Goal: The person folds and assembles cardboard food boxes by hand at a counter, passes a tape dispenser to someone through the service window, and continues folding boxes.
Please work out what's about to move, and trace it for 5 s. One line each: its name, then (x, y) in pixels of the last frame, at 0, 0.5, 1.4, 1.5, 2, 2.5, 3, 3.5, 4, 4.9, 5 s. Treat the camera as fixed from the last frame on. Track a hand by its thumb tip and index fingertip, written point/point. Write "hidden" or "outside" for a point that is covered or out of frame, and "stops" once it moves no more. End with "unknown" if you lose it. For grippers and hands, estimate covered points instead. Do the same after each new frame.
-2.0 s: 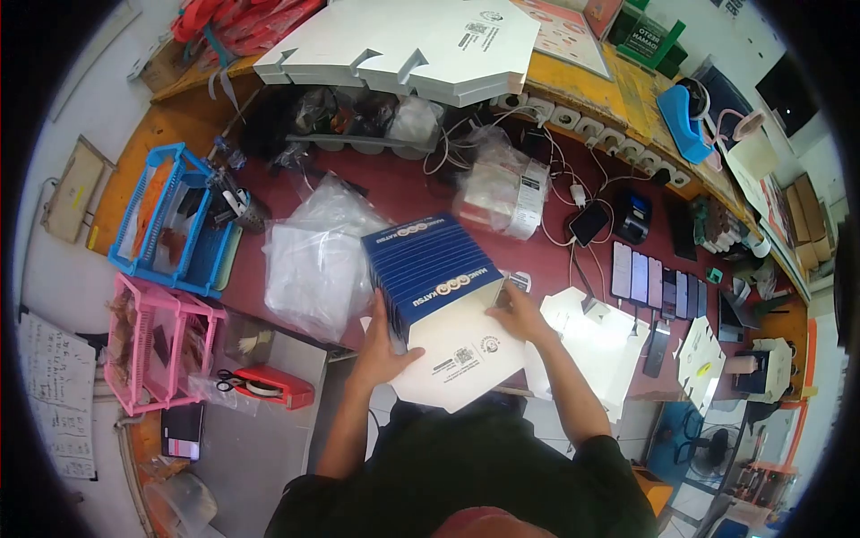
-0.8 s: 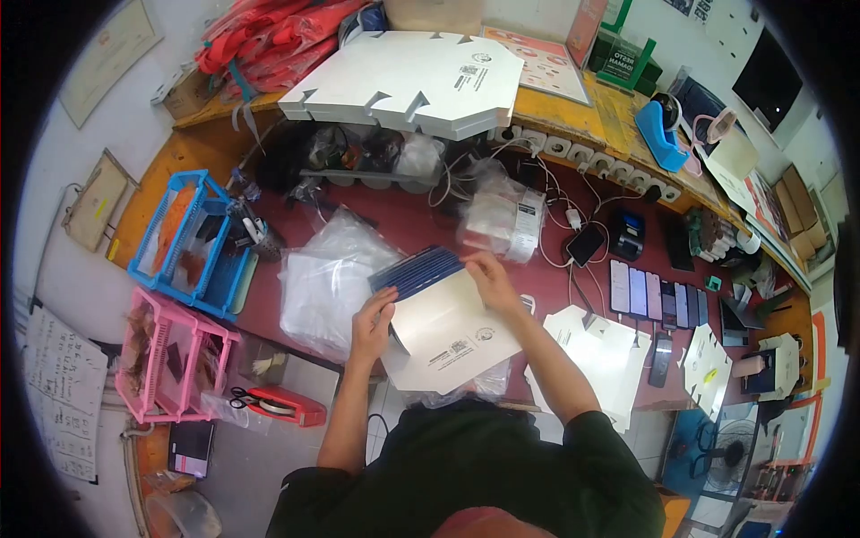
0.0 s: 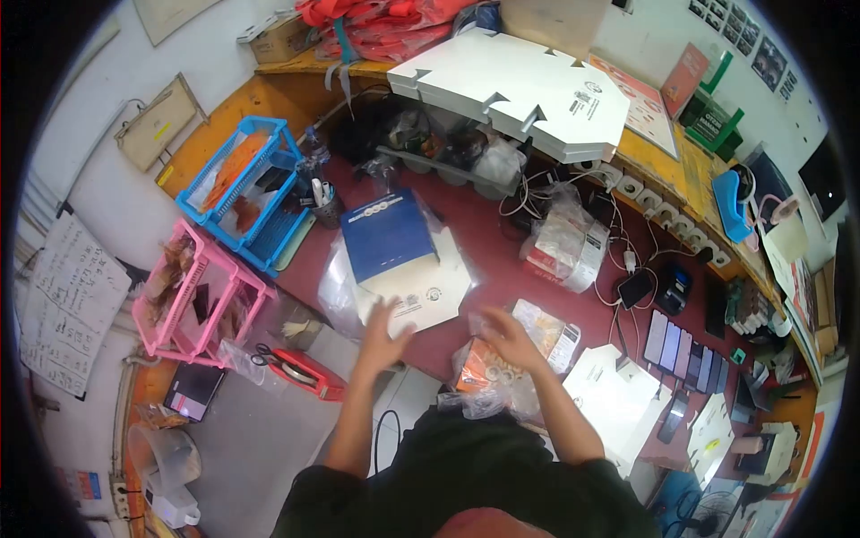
blue and orange cardboard food box: (615, 403) (615, 403) (616, 404) (618, 405) (623, 407) (639, 418) (645, 429) (653, 427) (649, 417) (680, 411) (678, 413)
left hand: (410, 322)/(395, 294) (575, 447)/(593, 421) (616, 449)/(613, 447) (621, 441)/(615, 441) (607, 455)/(613, 446) (665, 433)/(661, 429) (665, 451)/(658, 451) (637, 461)/(648, 444) (653, 445)/(648, 440) (693, 442)/(714, 415) (689, 444)/(710, 415)
right hand: (484, 329)/(482, 304) (598, 462)/(623, 441) (639, 467)/(641, 461) (640, 466)/(643, 459) (640, 476)/(648, 459) (673, 455)/(682, 449) (675, 460)/(682, 455) (677, 459)/(686, 451) (666, 464)/(665, 458) (692, 443)/(707, 432) (692, 444)/(707, 434)

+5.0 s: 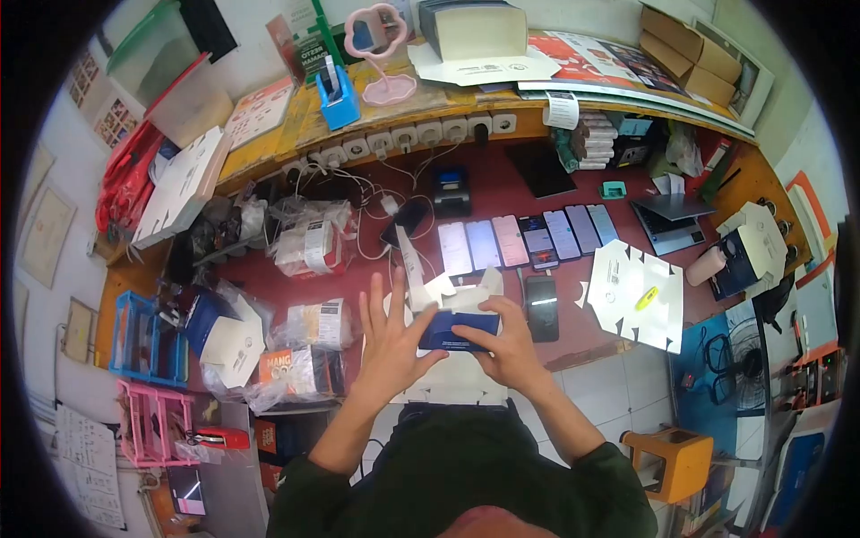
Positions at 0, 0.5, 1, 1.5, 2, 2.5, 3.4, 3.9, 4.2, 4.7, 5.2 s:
blue and orange cardboard food box: (450, 316) (496, 287) (550, 385) outside outside outside outside outside outside outside outside
left hand: (443, 351)/(435, 302) (422, 357)/(398, 307) (480, 441)/(483, 431) outside outside outside outside outside outside outside outside
right hand: (477, 345)/(460, 326) (557, 331)/(547, 301) (576, 430)/(608, 413) outside outside outside outside outside outside outside outside

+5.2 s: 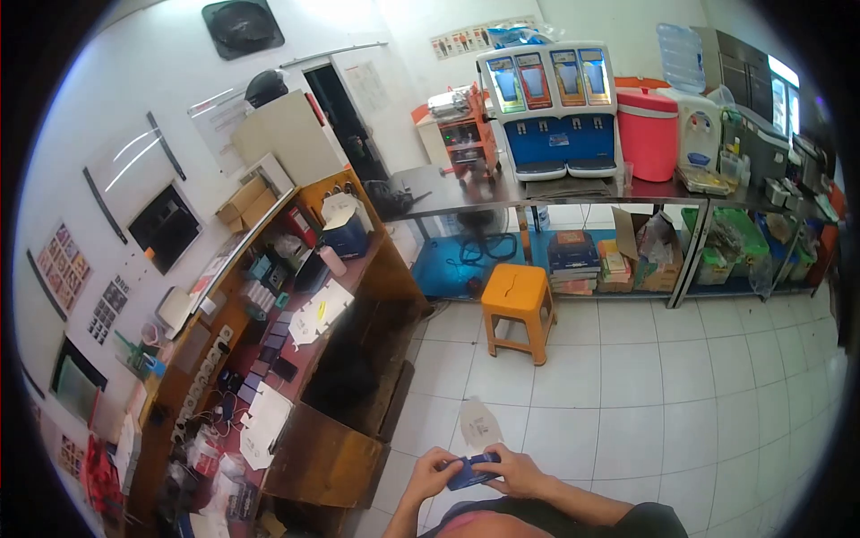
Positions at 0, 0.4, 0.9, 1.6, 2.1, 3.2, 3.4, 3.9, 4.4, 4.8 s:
blue and orange cardboard food box: (476, 457) (474, 448) (367, 466) (223, 529) (192, 514) (201, 534) stops
left hand: (461, 465)/(459, 461) (458, 456)/(458, 451) (344, 487)/(335, 488) outside/(206, 529) outside outside/(184, 535) stops
right hand: (489, 481)/(473, 466) (485, 472)/(467, 448) (399, 497)/(394, 468) outside (195, 537)/outside (190, 516)/(183, 502) (189, 519)/(189, 508) (197, 519)/(196, 512) (201, 536)/(206, 532) (200, 515)/(195, 509)

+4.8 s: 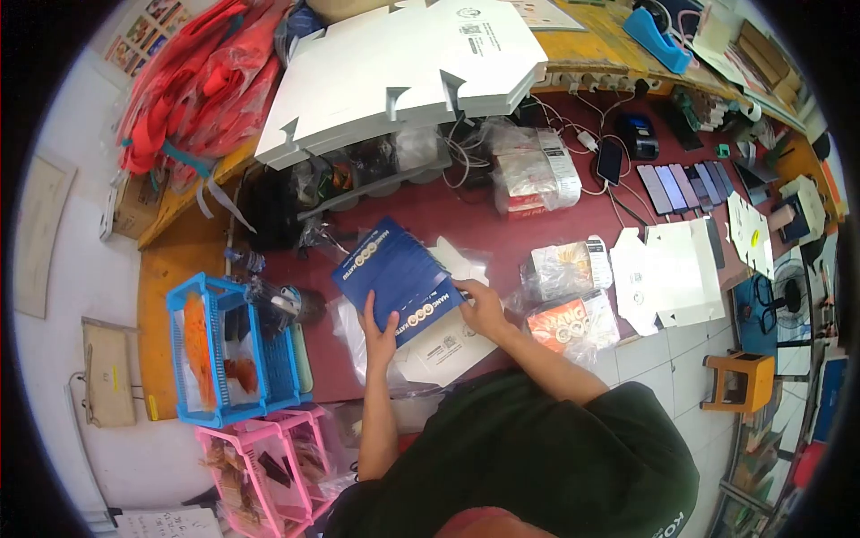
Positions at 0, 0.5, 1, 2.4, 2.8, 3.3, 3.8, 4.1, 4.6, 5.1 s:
stack of nested blue cardboard boxes: (390, 273) (389, 273) hidden (392, 280) (405, 293) (408, 290) (407, 294) (416, 295) stops
blue and orange cardboard food box: (668, 276) (668, 276) (668, 276) (668, 276) (668, 276) (668, 276) (668, 276) (668, 276) (677, 283) (718, 355)
right hand: (459, 297)/(455, 276) (457, 292)/(451, 276) (460, 288)/(456, 276) (454, 287)/(435, 264) (451, 280)/(438, 264) (456, 285)/(451, 263) (460, 303)/(455, 272) (669, 315)/(674, 293) (725, 317)/(725, 314) (730, 394)/(729, 388)

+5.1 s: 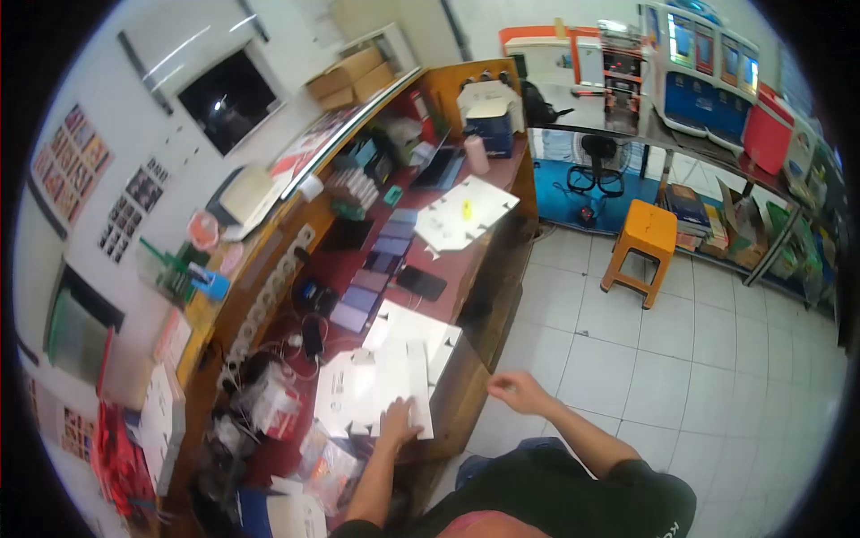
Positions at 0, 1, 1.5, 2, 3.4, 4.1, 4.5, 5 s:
blue and orange cardboard food box: (473, 363) (524, 436) (526, 462) (527, 453) (495, 448) (481, 437) (483, 403) (439, 280)
left hand: (421, 427)/(409, 391) (512, 449)/(515, 441) (548, 467)/(544, 473) (546, 455)/(546, 461) (470, 463)/(464, 454) (463, 450)/(462, 441) (465, 414)/(463, 405) (359, 307)/(341, 299)
right hand: (492, 387)/(491, 382) (562, 435)/(570, 418) (593, 461)/(588, 457) (560, 457)/(561, 452) (516, 467)/(498, 454) (502, 453)/(480, 444) (499, 418)/(475, 409) (470, 275)/(465, 256)

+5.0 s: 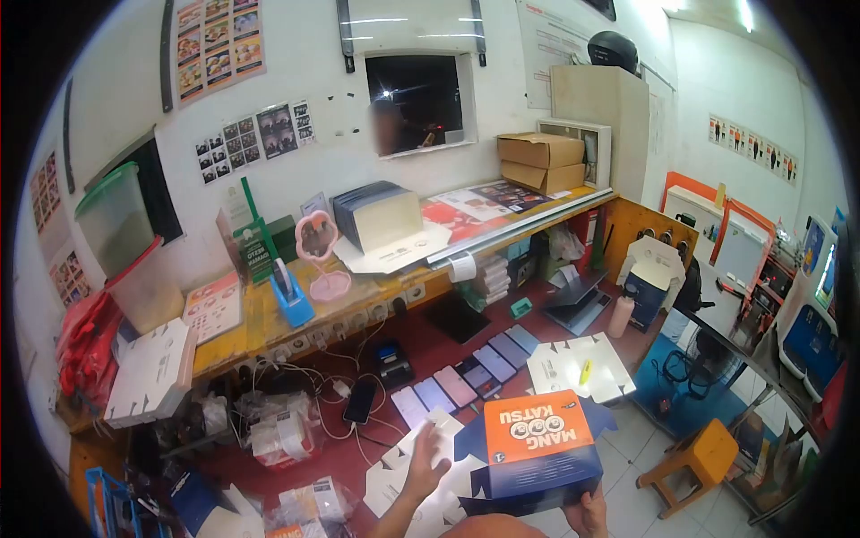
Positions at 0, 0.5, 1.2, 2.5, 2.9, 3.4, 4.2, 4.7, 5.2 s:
blue and orange cardboard food box: (535, 451) (483, 432) (497, 432) (463, 441) (465, 439) (466, 443) (456, 448) (463, 458) (463, 458)
plastic-bagged food pack with white label: (309, 504) (309, 504) (309, 504) (309, 504) (309, 504) (309, 500) (298, 489) (308, 457) (514, 308)
left hand: (453, 459)/(434, 427) (498, 466)/(496, 453) (522, 434)/(509, 424) (325, 533)/(312, 526) (322, 528)/(311, 524) (324, 495)/(314, 487) (278, 491)/(276, 479) (278, 446)/(273, 428) (485, 261)/(491, 237)
right hand: (583, 491)/(585, 461) (511, 448)/(507, 438) (523, 430)/(509, 421) (475, 469)/(476, 440) (477, 466)/(474, 441) (478, 464)/(474, 442) (487, 462)/(487, 434) (479, 450)/(460, 430) (501, 252)/(494, 245)

